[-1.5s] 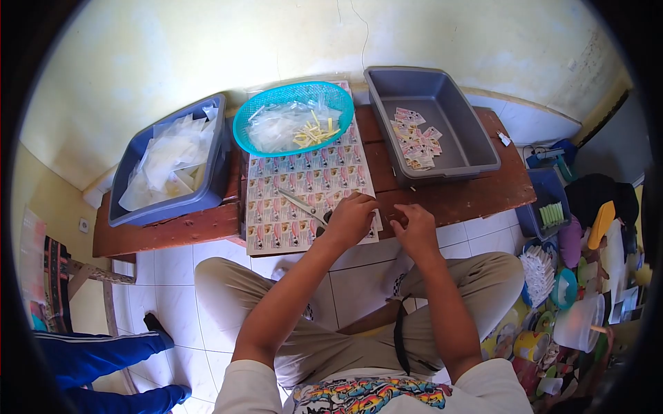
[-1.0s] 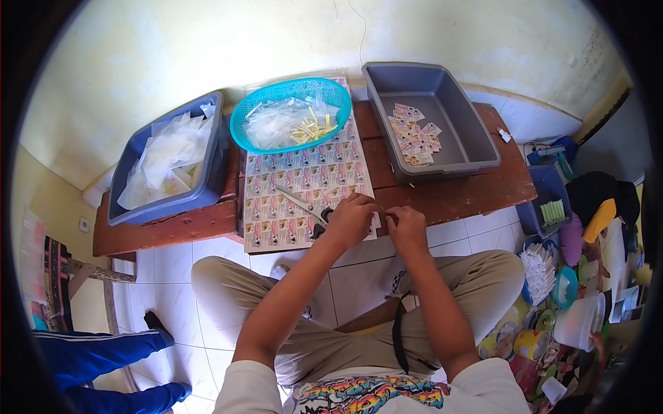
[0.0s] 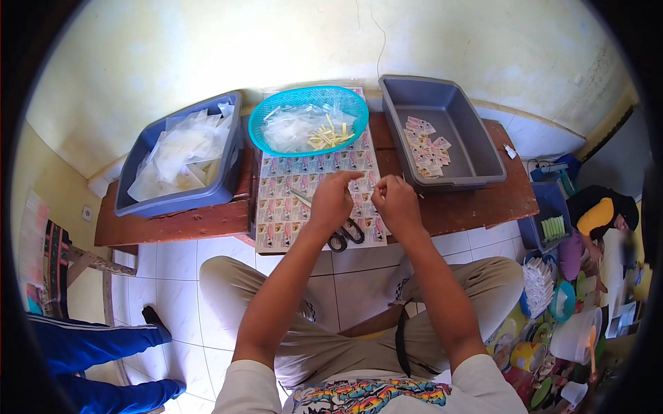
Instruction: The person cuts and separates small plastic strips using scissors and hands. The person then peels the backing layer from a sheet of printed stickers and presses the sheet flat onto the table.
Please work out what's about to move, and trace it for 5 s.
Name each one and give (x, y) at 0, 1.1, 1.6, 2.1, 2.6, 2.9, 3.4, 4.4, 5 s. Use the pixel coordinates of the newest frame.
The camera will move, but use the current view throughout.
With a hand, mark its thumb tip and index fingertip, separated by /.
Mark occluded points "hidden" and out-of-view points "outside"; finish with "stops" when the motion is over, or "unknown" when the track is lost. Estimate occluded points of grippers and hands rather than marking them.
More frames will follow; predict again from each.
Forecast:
small pale yellow strip: (421, 196) (421, 196) (421, 196) (421, 196) (417, 197) (415, 198) (400, 200) (398, 206) (396, 207)
small pale yellow strip: hidden hidden hidden hidden hidden (402, 178) (392, 177) (389, 181) (385, 184)
left hand: (343, 185)/(358, 174) (341, 166)/(354, 154) (349, 202)/(358, 195) (391, 199)/(404, 184) (394, 197)/(402, 181) (397, 197)/(401, 183) (387, 200)/(393, 188) (388, 195)/(389, 190) (383, 193)/(383, 190)
right hand: (376, 190)/(381, 189) (361, 173)/(359, 168) (374, 207)/(372, 196) (415, 211)/(420, 198) (408, 219)/(413, 203) (407, 219)/(413, 203) (397, 222)/(404, 207) (403, 215)/(403, 206) (401, 215)/(402, 213)

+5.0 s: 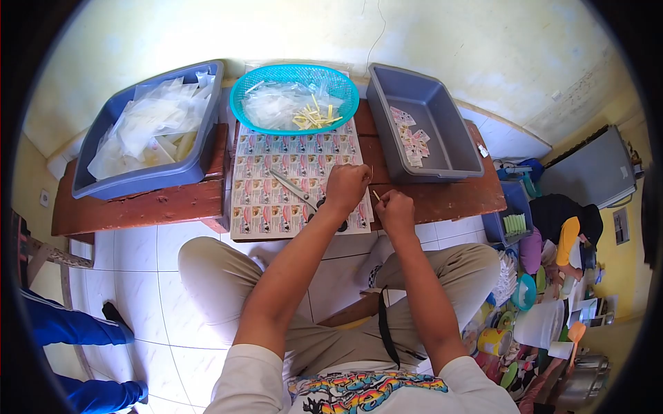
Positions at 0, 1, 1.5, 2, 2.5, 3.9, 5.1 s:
black-handled scissors: (306, 197) (306, 197) (306, 197) (306, 197) (306, 197) (315, 178) (328, 177)
small pale yellow strip: (376, 195) (321, 114) (314, 106) hidden hidden hidden hidden
small pale yellow strip: (371, 171) (297, 115) (299, 106) hidden hidden hidden hidden
left hand: (368, 179)/(368, 176) (296, 119)/(292, 111) (297, 109)/(294, 102) (301, 135)/(302, 121) (291, 190)/(292, 178) (291, 180)/(288, 171) (290, 169)/(295, 160)
right hand: (383, 202)/(384, 200) (329, 111)/(331, 109) (317, 110)/(320, 104) (324, 158)/(326, 146) (314, 215)/(319, 197) (318, 182)/(318, 171) (327, 136)/(329, 136)

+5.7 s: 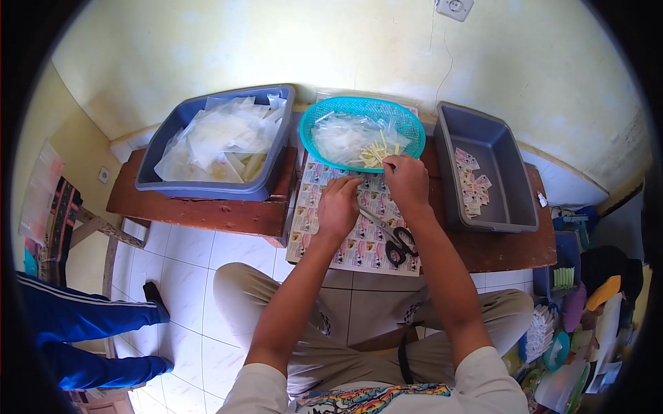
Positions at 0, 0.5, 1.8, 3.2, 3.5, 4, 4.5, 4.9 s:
left hand: (353, 189)/(358, 180) (351, 191)/(356, 183) (351, 193)/(360, 179) (352, 219)/(357, 207) (353, 263)/(355, 247) (345, 272)/(348, 260) (353, 268)/(351, 253) (357, 275)/(352, 255)
right hand: (386, 162)/(386, 161) (382, 167)/(383, 159) (374, 188)/(375, 186) (375, 208)/(375, 199) (372, 268)/(371, 256) (374, 274)/(373, 270) (378, 275)/(379, 273) (380, 283)/(381, 283)

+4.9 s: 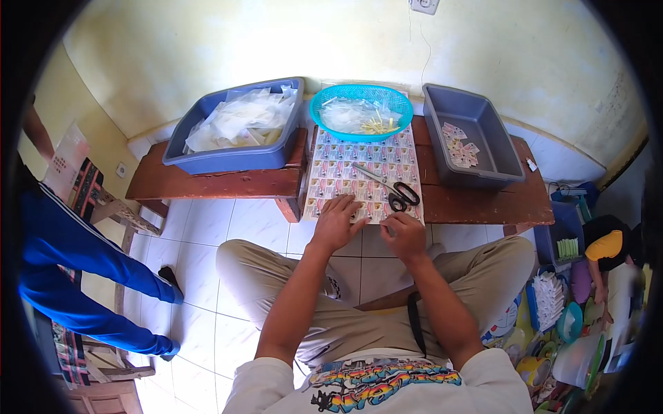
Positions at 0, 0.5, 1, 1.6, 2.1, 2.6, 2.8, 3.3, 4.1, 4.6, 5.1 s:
printed sticker sheet with yellow backing: (364, 155) (364, 155) (364, 155) (364, 166) (363, 162) (364, 154) (367, 166) (368, 160) (366, 151) (368, 141) (370, 126)
left hand: (364, 220)/(358, 203) (356, 230)/(364, 219) (355, 238)/(363, 227) (346, 231)/(358, 219) (342, 205)/(352, 192) (347, 161)/(352, 150) (346, 147)/(349, 138) (347, 116)/(350, 106) (343, 77)/(347, 69) (345, 53)/(348, 47) (346, 31)/(349, 26)
right hand: (385, 226)/(385, 224) (385, 235)/(388, 232) (391, 238)/(385, 229) (396, 236)/(389, 225) (405, 204)/(395, 193) (405, 163)/(396, 150) (406, 148)/(399, 136) (406, 115)/(398, 103) (401, 72)/(394, 63) (404, 50)/(396, 41) (407, 29)/(400, 21)

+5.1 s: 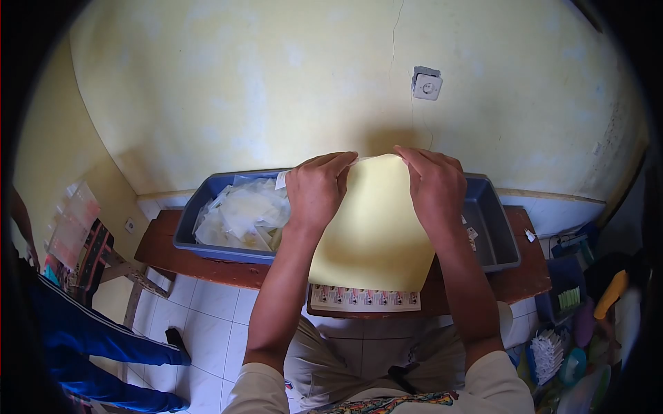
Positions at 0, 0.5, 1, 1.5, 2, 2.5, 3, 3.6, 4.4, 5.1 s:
printed sticker sheet with yellow backing: (372, 228) (376, 224) (379, 236) (371, 230) (371, 245) (364, 254) (363, 261) (365, 278) (376, 296) (372, 307)
left hand: (348, 162)/(351, 156) (343, 148)/(350, 138) (330, 211)/(340, 194) (340, 257)/(348, 247) (355, 293)/(359, 284) (358, 308)/(361, 303) (365, 317)/(363, 303) (353, 272)/(352, 253) (355, 286)/(343, 267) (356, 302)/(341, 283)
right hand: (409, 160)/(402, 149) (417, 152)/(414, 132) (425, 202)/(422, 180) (431, 245)/(422, 233) (401, 272)/(401, 243) (388, 280)/(394, 247) (385, 288)/(392, 255) (388, 292)/(388, 261) (387, 276)/(401, 246) (383, 285)/(395, 259)

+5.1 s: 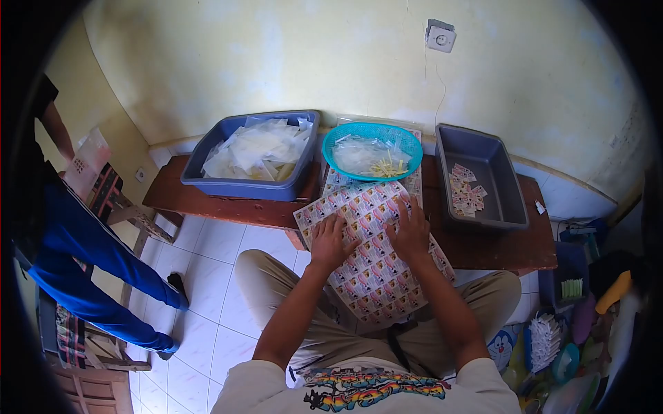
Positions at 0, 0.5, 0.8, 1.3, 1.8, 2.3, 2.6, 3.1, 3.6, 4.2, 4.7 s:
printed sticker sheet with yellow backing: (373, 247) (363, 250) (356, 244) (353, 245) (356, 240) (357, 239) (355, 240) (355, 239) (353, 238) (351, 232) (354, 231)
left hand: (358, 242)/(343, 219) (357, 245)/(339, 224) (350, 238)/(334, 219) (343, 233)/(325, 215) (346, 226)/(329, 208) (345, 225)/(332, 207) (342, 221)/(328, 204) (339, 217)/(324, 201) (334, 209)/(319, 195) (335, 210)/(318, 196) (353, 222)/(335, 204)
right hand: (386, 226)/(400, 199) (377, 234)/(383, 213) (370, 229)/(372, 209) (368, 226)/(367, 199) (376, 189)/(372, 174) (382, 175)/(376, 167) (382, 179)/(378, 173) (385, 180)/(380, 173) (383, 182)/(378, 172) (360, 226)/(359, 208) (365, 224)/(365, 205)

